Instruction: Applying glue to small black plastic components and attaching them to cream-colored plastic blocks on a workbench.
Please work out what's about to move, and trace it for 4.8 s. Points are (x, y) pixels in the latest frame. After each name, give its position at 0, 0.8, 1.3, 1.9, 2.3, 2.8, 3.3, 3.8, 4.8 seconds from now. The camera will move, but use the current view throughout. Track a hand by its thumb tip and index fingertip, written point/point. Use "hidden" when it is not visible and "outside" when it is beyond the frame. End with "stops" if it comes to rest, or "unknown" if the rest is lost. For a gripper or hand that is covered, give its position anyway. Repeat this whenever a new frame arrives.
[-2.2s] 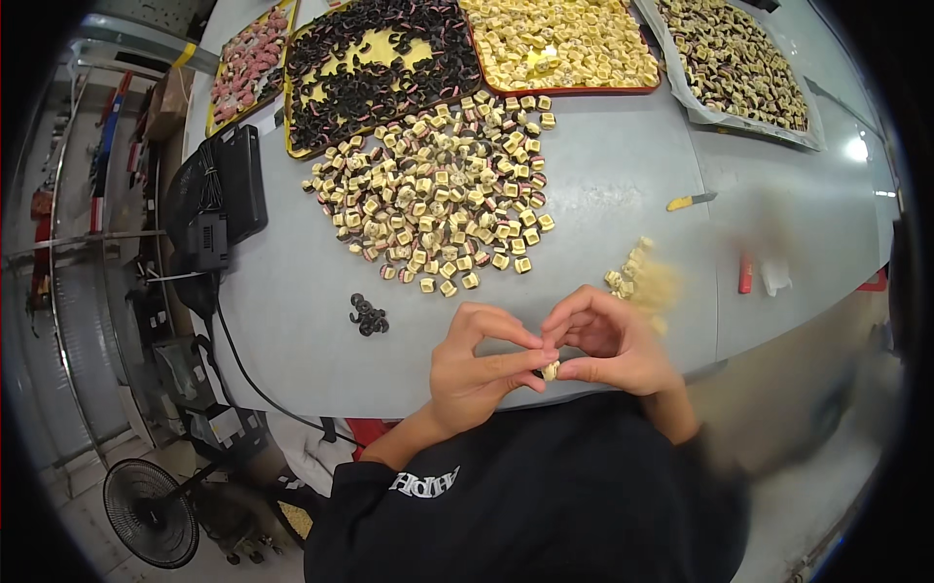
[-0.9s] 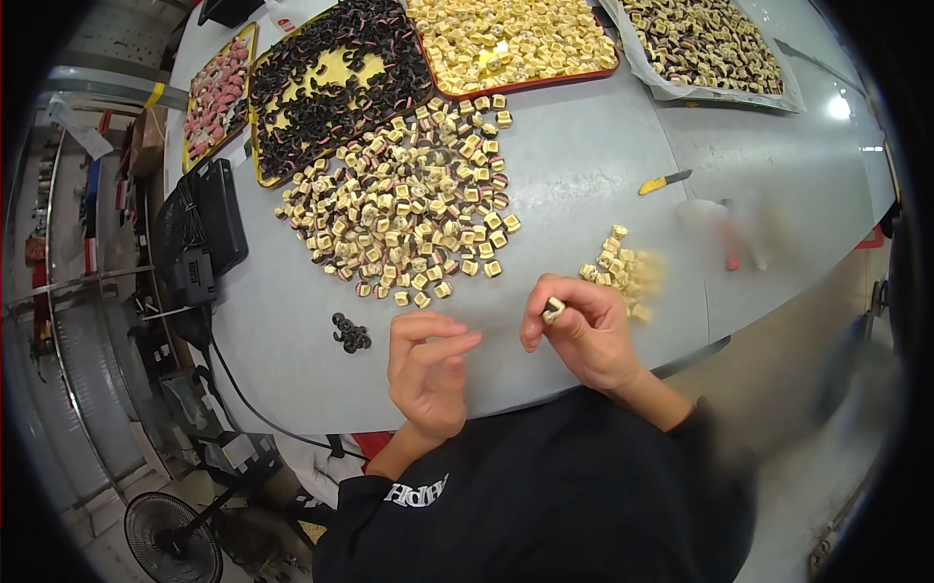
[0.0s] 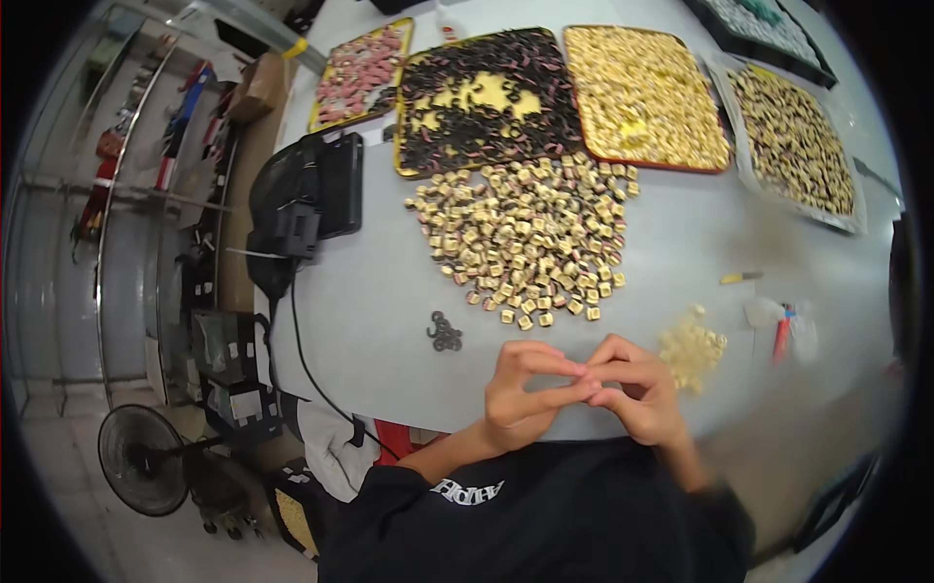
black C-shaped plastic piece: hidden hidden hidden (412, 323) (486, 353) (572, 372) (584, 380) stops
glue bottle with blue nozzle: (762, 313) (762, 313) (763, 314) (765, 314) (773, 310) (678, 349) (661, 353) stops
left hand: (581, 388)/(589, 380) (420, 337)/(416, 320) (439, 337)/(432, 319) (417, 330)/(408, 309) (492, 359)/(480, 343) (572, 385)/(568, 351) (585, 392)/(584, 352) (583, 400)/(577, 345) (586, 403)/(575, 337)
right hand: (588, 396)/(578, 380) (617, 337)/(624, 299) (664, 364)/(675, 348) (764, 319)/(785, 304) (754, 317)/(769, 292) (686, 354)/(677, 332) (667, 360)/(665, 340) (664, 364)/(663, 342) (663, 369)/(668, 344)

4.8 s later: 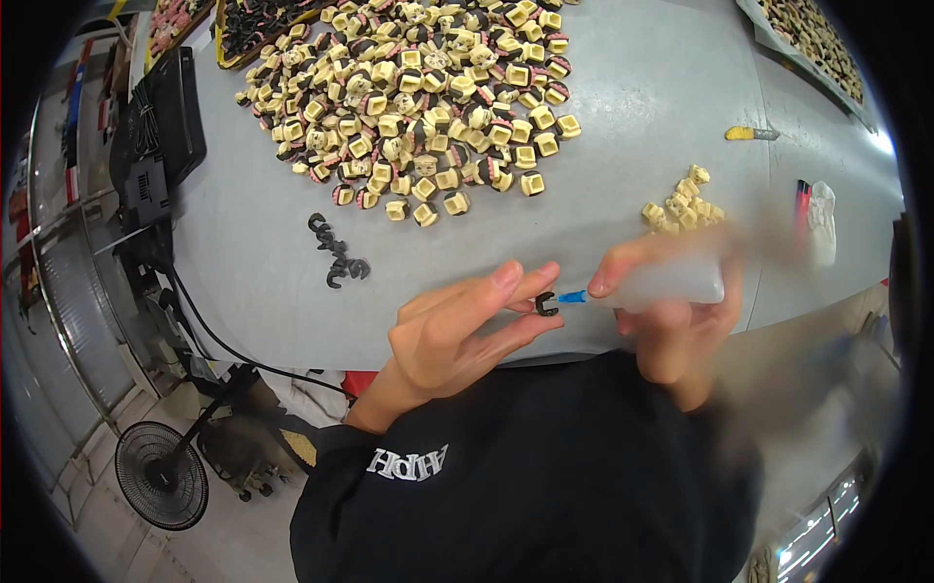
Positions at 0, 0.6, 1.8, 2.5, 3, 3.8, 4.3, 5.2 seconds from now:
black C-shaped plastic piece: (546, 305) (542, 303) (541, 316) (507, 289) (507, 287) (530, 279) (545, 272) (528, 237)
glue bottle with blue nozzle: (664, 283) (742, 281) (784, 186) stops
cream plastic block: hidden hidden (695, 176) (559, 294) (534, 280) (519, 299) (558, 282) (533, 230)
left hand: (545, 322)/(505, 250) (542, 319)/(486, 254) (541, 322)/(538, 283) (514, 301)/(462, 253) (511, 297)/(464, 263) (498, 307)/(495, 296) (484, 308)/(452, 290) (310, 280)/(286, 256)
right hand: (672, 309)/(670, 244) (765, 303)/(764, 233) (705, 193)/(707, 166) (568, 312)/(563, 276) (546, 289)/(559, 233) (526, 310)/(521, 254) (555, 301)/(532, 256) (549, 260)/(530, 211)

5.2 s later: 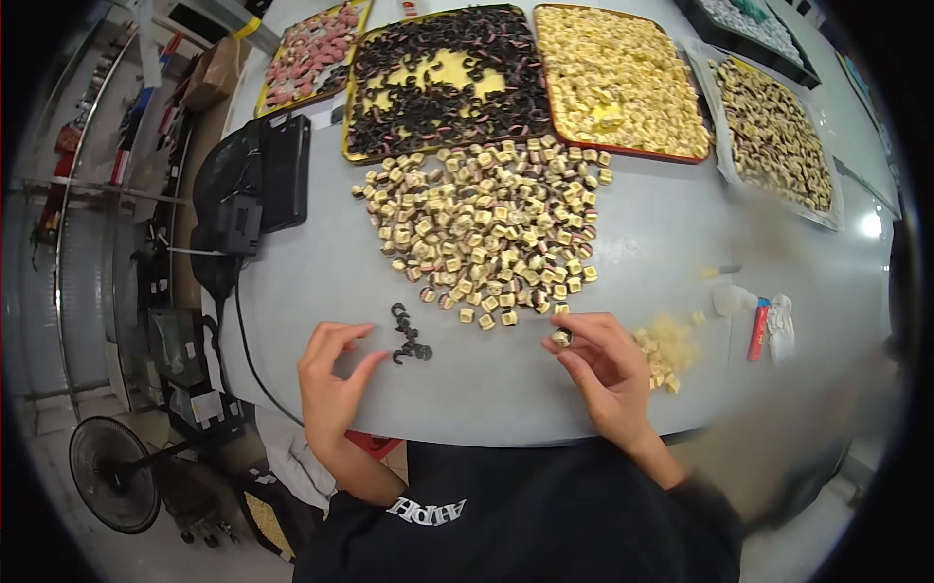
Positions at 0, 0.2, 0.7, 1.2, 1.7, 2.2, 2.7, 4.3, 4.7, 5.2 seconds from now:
glue bottle with blue nozzle: (733, 302) (733, 302) (733, 302) (737, 303) (737, 314) (690, 334) (661, 352) (646, 370) (679, 359) (754, 321)
black C-shaped plastic piece: (398, 357) (398, 357) (398, 350) (462, 372) (512, 361) (527, 374) (533, 377) (550, 393) (545, 384) (530, 383)
left hand: (376, 351)/(364, 326) (402, 364)/(390, 337) (399, 361)/(387, 347) (462, 381)/(445, 359) (511, 381)/(499, 356) (528, 388)/(519, 362) (533, 390)/(533, 362) (555, 414)/(546, 381) (547, 404)/(539, 373) (524, 396)/(515, 369)
right hand: (567, 360)/(561, 325) (571, 350)/(566, 316) (705, 403)/(737, 397) (728, 318)/(756, 301) (733, 326)/(753, 301) (708, 343)/(686, 310) (693, 354)/(659, 317) (664, 372)/(652, 343) (697, 367)/(685, 336) (739, 322)/(773, 303)

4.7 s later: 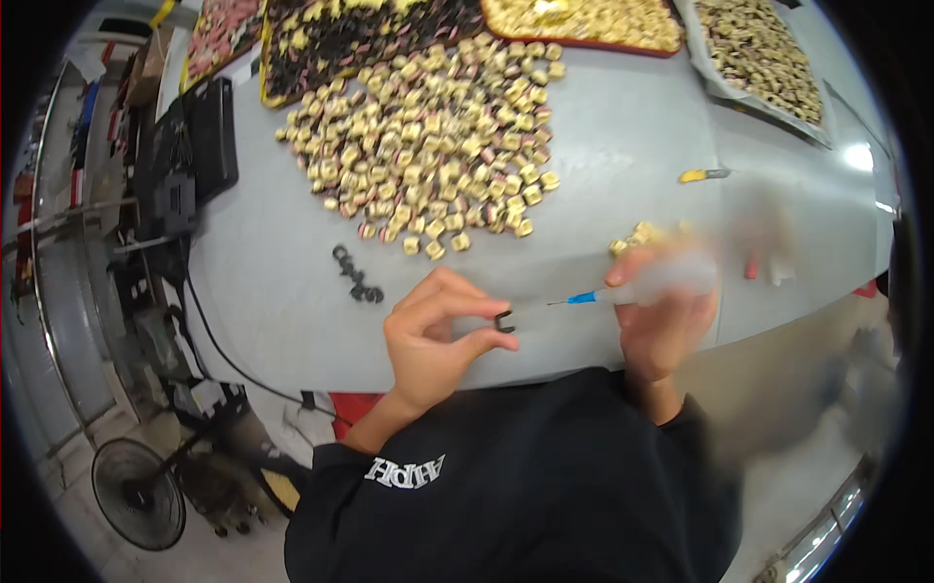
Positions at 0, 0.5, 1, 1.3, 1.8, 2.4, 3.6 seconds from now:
glue bottle with blue nozzle: (664, 280) (748, 233) (724, 219) stops
black C-shaped plastic piece: (504, 321) (475, 314) (473, 303) (485, 316) (507, 336) (523, 320) hidden
cream plastic block: hidden (658, 305) (658, 305) (658, 305) (666, 305) (538, 314) (552, 284)
left hand: (513, 341)/(498, 307) (488, 334)/(472, 305) (485, 315)/(468, 291) (495, 329)/(478, 307) (516, 341)/(503, 330) (518, 321)/(518, 310) (540, 301)/(540, 283)
right hand: (687, 290)/(668, 250) (730, 234)/(767, 214) (690, 296)/(712, 283) (648, 313)/(672, 298) (659, 316)/(674, 298) (549, 319)/(550, 280) (571, 290)/(574, 258)

